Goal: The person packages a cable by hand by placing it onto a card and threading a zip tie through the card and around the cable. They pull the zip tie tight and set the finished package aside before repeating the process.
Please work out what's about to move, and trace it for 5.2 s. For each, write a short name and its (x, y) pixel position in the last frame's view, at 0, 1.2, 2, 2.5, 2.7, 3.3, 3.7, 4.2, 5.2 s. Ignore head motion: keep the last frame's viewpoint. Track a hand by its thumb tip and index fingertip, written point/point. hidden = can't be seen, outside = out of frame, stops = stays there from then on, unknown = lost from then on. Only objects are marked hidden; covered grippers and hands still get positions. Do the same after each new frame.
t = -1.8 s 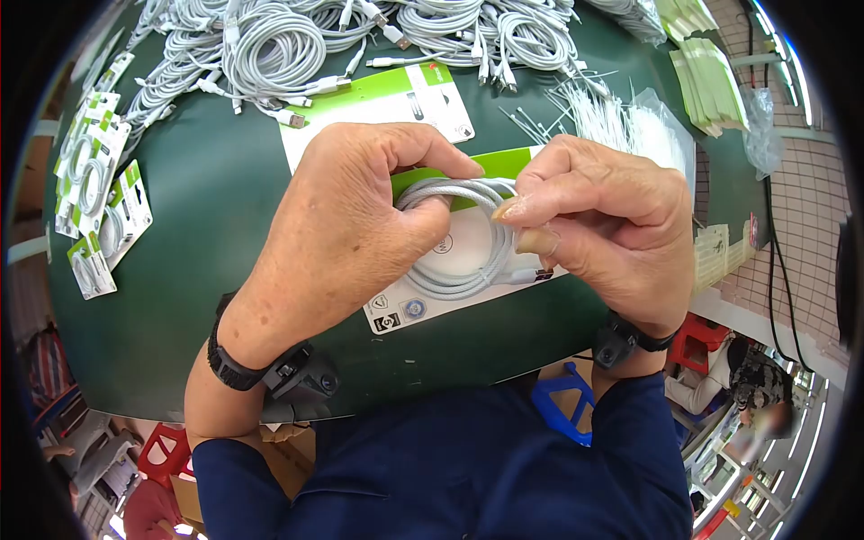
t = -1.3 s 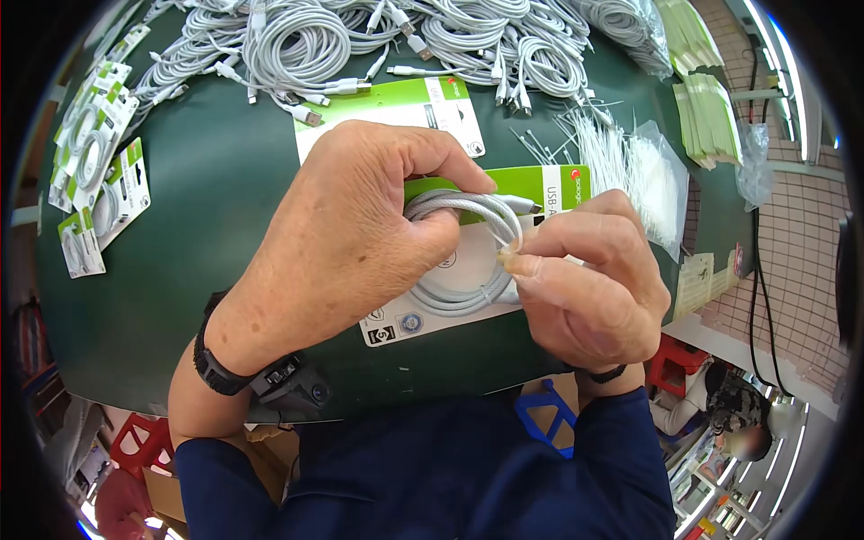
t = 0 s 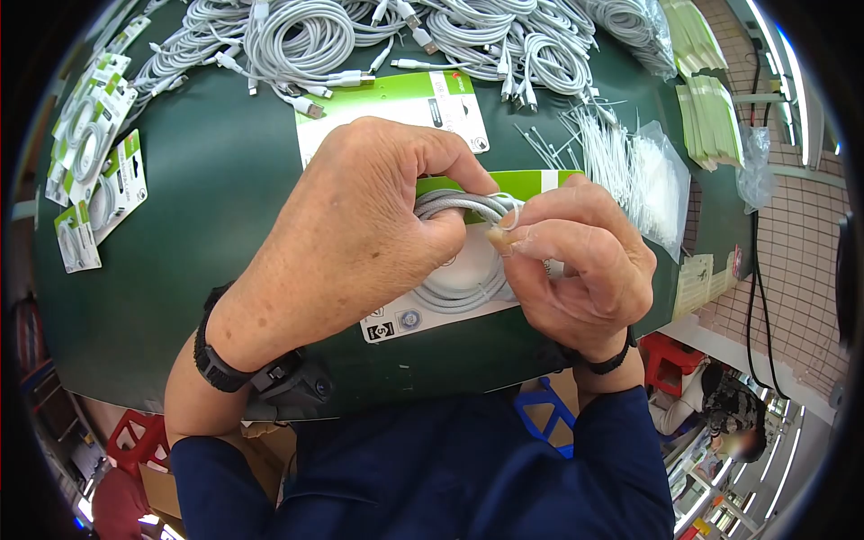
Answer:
green and white packaging card: (473, 256) (467, 261) (470, 259) (472, 265) (473, 260) (482, 247) (485, 245) (483, 251) (508, 242)
white zip tie: (512, 219) (497, 211) (490, 216) (495, 212) (495, 208) (469, 193) (488, 197) (490, 207) (473, 212)
left hand: (427, 215)/(460, 195) (447, 220)/(462, 200) (441, 217)/(469, 195) (454, 216)/(478, 201) (444, 215)/(476, 199) (419, 200)/(460, 181) (429, 200)/(475, 182) (426, 212)/(472, 192) (454, 263)/(496, 228)
right hand: (497, 230)/(523, 238) (490, 252)/(480, 226) (491, 258)/(476, 234) (494, 246)/(490, 233) (493, 238)/(501, 221) (581, 133)/(548, 111) (533, 224)/(487, 182) (522, 200)/(483, 182) (490, 172)/(487, 185)

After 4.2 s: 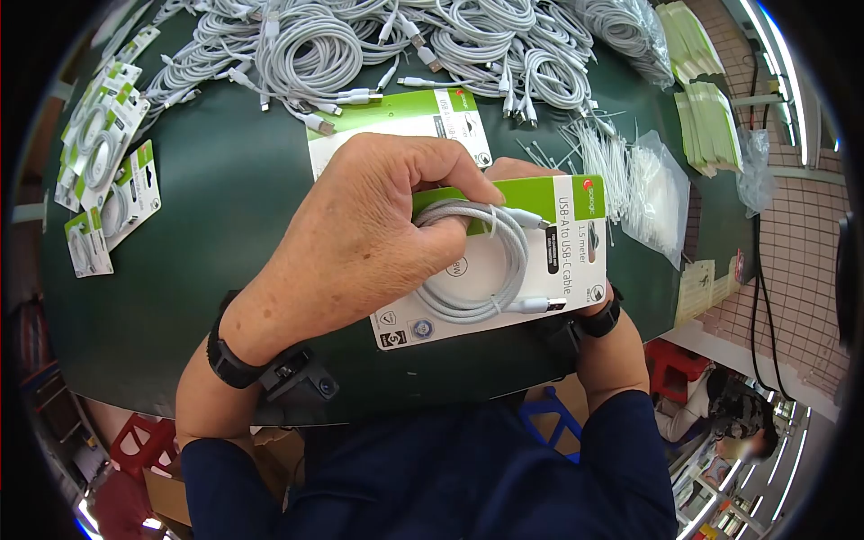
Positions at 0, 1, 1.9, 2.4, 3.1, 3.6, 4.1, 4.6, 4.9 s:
green and white packaging card: (486, 262) (510, 253) (520, 257) (518, 255) (504, 213) (483, 133) (484, 147) (508, 236) (514, 247)
coiled white USB cable: (467, 261) (479, 265) (491, 261) (490, 259) (452, 234) (448, 174) (457, 195) (466, 226) (470, 241)
white zip tie: (493, 220) (477, 225) (466, 226) (457, 224) (431, 203) (410, 142) (426, 149) (449, 160) (473, 169)
left hand: (433, 226)/(475, 207) (459, 273)/(498, 240) (469, 273)/(485, 249) (447, 256)/(481, 246) (449, 226)/(456, 167) (435, 163)/(419, 104) (440, 178)/(425, 125) (425, 203)/(450, 176) (432, 238)/(470, 216)
right hand: (522, 213)/(486, 197) (493, 187)/(489, 200) (473, 190)/(477, 191) (463, 192)/(463, 194) (528, 148)/(513, 145) (500, 190)/(478, 143) (480, 213)/(484, 166) (512, 208)/(522, 180) (616, 172)/(616, 143)

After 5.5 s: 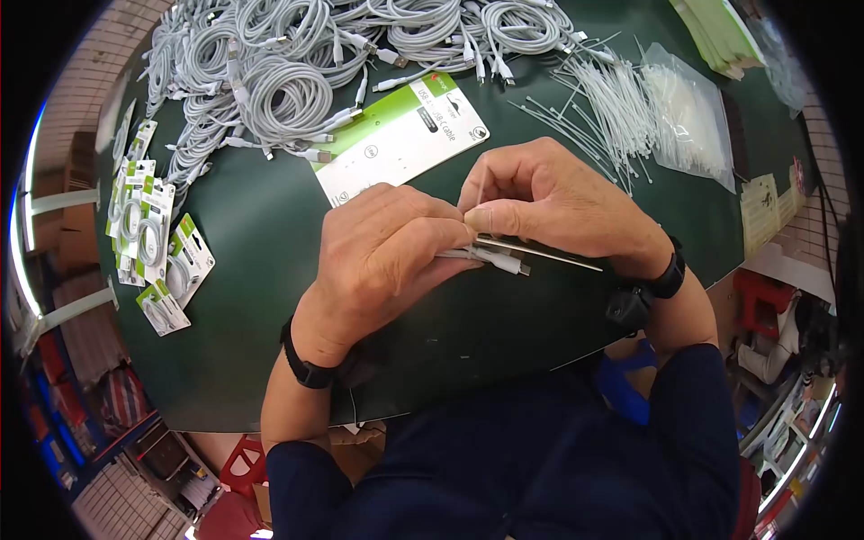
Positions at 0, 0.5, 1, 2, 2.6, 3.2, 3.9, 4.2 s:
green and white packaging card: (513, 248) (520, 235) (521, 233) (416, 111) (438, 125) (441, 146) (468, 102) (427, 144)
coiled white USB cable: (479, 256) (489, 246) (492, 241) (408, 161) (435, 161) (438, 189) (464, 131) (417, 158)
white zip tie: (475, 223) (484, 211) (487, 209) (358, 142) hidden hidden (419, 105) hidden
left hand: (467, 258)/(462, 235) (470, 253)/(469, 229) (469, 241)/(466, 224) (384, 136)/(352, 96) (406, 136)/(379, 95) (451, 160)/(449, 135) (438, 159)/(441, 140) (405, 175)/(370, 110)
right hand: (465, 222)/(483, 223) (473, 195)/(488, 208) (484, 195)/(501, 200) (574, 60)/(530, 68) (470, 152)/(452, 127) (462, 166)/(446, 146) (511, 95)/(499, 65) (574, 77)/outside

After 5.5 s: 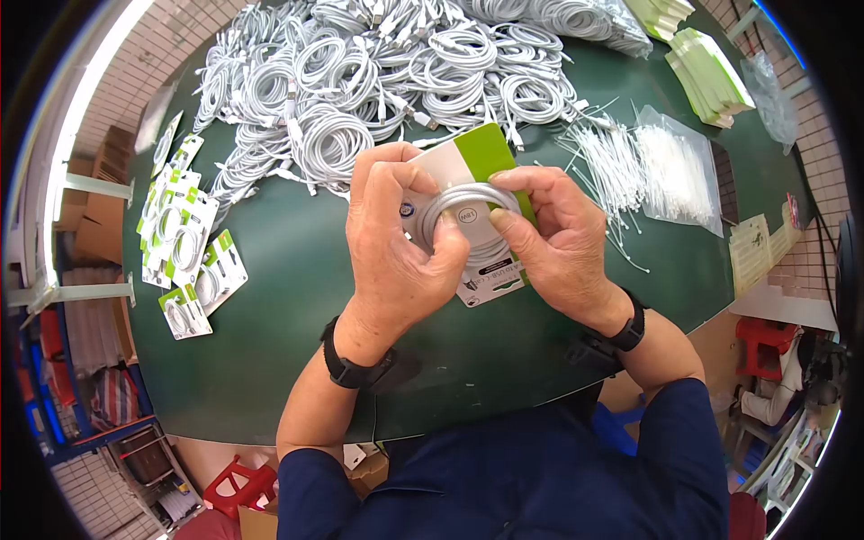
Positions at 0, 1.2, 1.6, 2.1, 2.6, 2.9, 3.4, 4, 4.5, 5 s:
green and white packaging card: (470, 216) (442, 178) (439, 213) (447, 206) (432, 194) (432, 198) (431, 199) (439, 222) (464, 252) (500, 251)
coiled white USB cable: (468, 224) (453, 200) (463, 221) hidden hidden hidden hidden hidden hidden (501, 278)
white zip tie: hidden hidden hidden hidden hidden (359, 155) (362, 152) (387, 176) (413, 200) (470, 228)
white zip tie: hidden hidden (549, 180) (569, 158) (556, 152) (561, 215) (543, 242) (513, 248) (541, 262) (507, 217)
left hand: (443, 219)/(424, 184) (432, 197)/(420, 167) (440, 218)/(440, 197) (457, 233)/(441, 196) (454, 228)/(437, 197) (458, 229)/(433, 212) (462, 230)/(434, 215) (477, 253)/(459, 233) (493, 290)/(501, 261) (485, 253)/(474, 245)
right hand: (493, 216)/(496, 180) (557, 160)/(560, 147) (558, 184)/(564, 178) (558, 156)/(562, 154) (548, 158)/(551, 150) (559, 231)/(573, 213) (533, 255)/(536, 237) (507, 262)/(507, 247) (527, 281)/(526, 262) (590, 219)/(544, 171)

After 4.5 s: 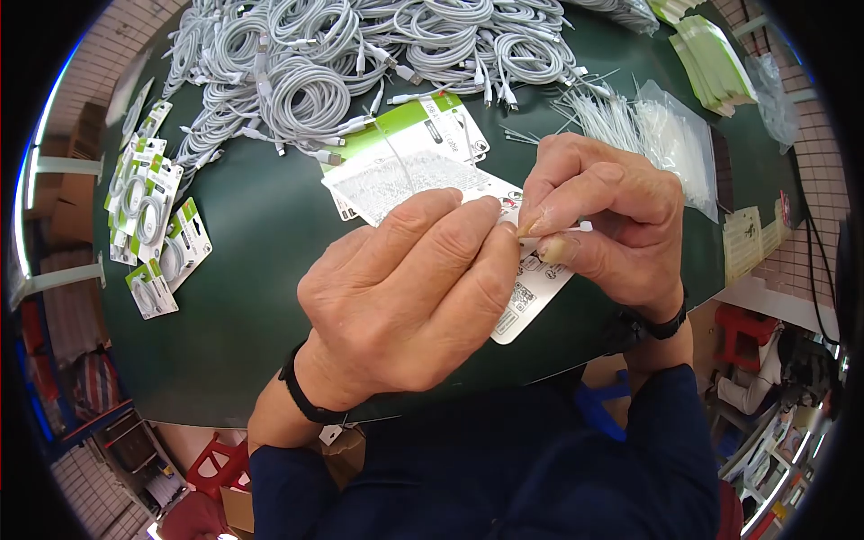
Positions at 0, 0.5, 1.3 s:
green and white packaging card: (452, 216) (499, 216) (462, 211)
coiled white USB cable: hidden (499, 249) (463, 223)
white zip tie: (391, 151) (462, 186) hidden
white zip tie: (547, 232) (509, 175) (476, 241)
left hand: (484, 262)/(497, 229) (481, 217)/(466, 207) (415, 167)/(432, 144)
right hand: (528, 253)/(530, 230) (617, 184)/(555, 125) (496, 234)/(474, 212)

